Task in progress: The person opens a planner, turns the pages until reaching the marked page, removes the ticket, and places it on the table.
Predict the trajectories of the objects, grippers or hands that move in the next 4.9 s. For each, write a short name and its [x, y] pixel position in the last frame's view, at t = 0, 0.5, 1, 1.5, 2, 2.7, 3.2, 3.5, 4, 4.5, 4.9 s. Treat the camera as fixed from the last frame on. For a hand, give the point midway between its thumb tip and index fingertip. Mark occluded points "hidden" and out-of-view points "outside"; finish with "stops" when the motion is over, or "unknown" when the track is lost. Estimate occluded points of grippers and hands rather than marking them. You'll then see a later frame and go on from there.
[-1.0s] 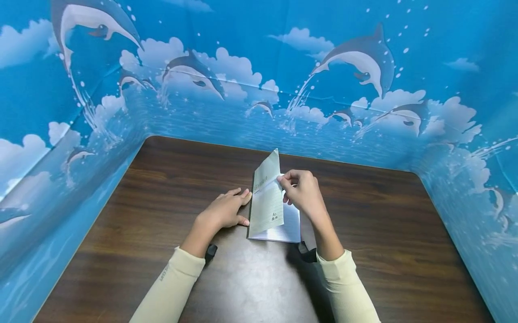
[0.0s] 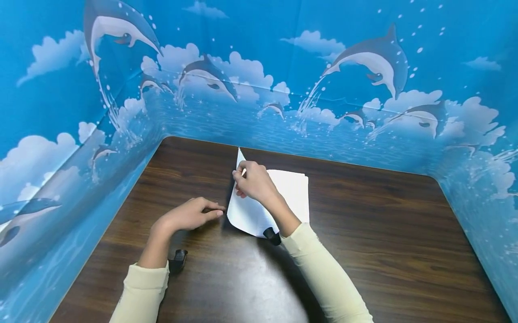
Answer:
left hand: [218, 212] [204, 221] [202, 227] stops
right hand: [229, 177] [216, 188] [226, 197] [285, 185] [296, 186] [295, 187] [294, 188] [294, 188] [302, 183] [297, 177] [286, 170]

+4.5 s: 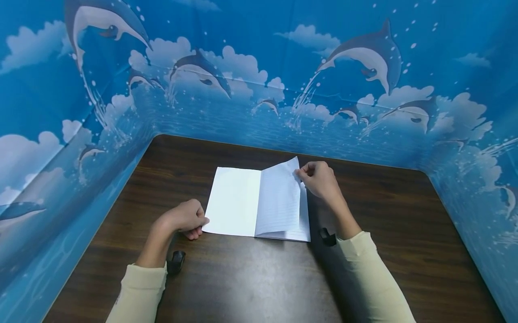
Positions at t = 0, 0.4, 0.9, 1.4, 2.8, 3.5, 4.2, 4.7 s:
right hand: [293, 175] [282, 168] [258, 161] [230, 163] [220, 182] [281, 185] [296, 186] [296, 184]

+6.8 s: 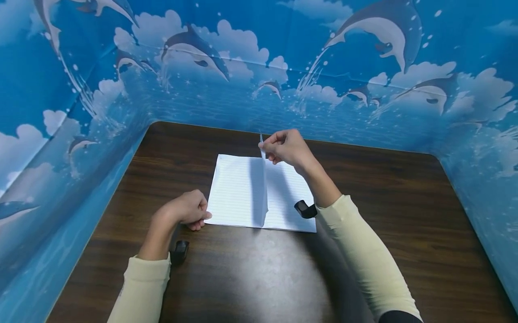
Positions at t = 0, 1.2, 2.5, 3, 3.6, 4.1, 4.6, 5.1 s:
right hand: [256, 147] [214, 171] [262, 170] [296, 170] [298, 171] [304, 170] [306, 169] [306, 163]

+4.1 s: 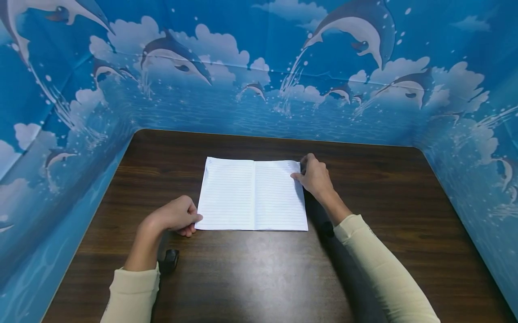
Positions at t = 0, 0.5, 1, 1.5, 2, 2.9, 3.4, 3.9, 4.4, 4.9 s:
right hand: [291, 169] [293, 168] [293, 163] [280, 153] [260, 148] [215, 153] [205, 170] [206, 171] [227, 173] [273, 169]

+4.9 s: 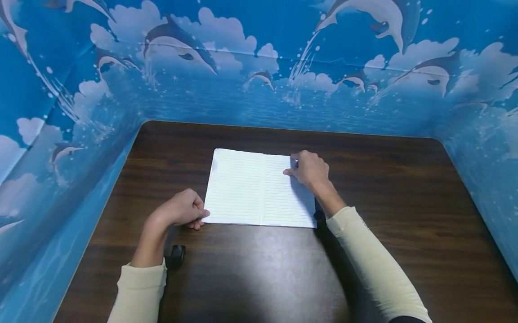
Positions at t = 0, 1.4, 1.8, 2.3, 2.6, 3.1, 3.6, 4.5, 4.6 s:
right hand: [281, 163] [305, 169] [304, 171] [303, 161] [299, 155] [271, 144] [241, 145] [211, 169] [212, 169]

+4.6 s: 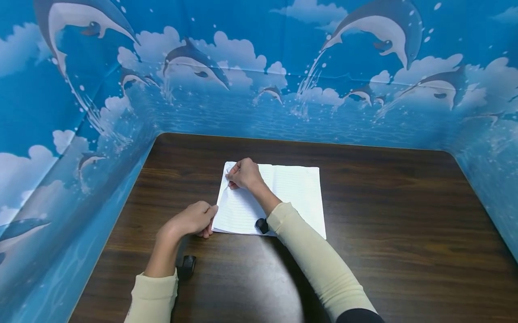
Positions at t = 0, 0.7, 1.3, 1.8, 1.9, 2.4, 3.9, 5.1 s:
right hand: [222, 178] [259, 179] [299, 177] [307, 178] [306, 179] [313, 175] [278, 153] [224, 172]

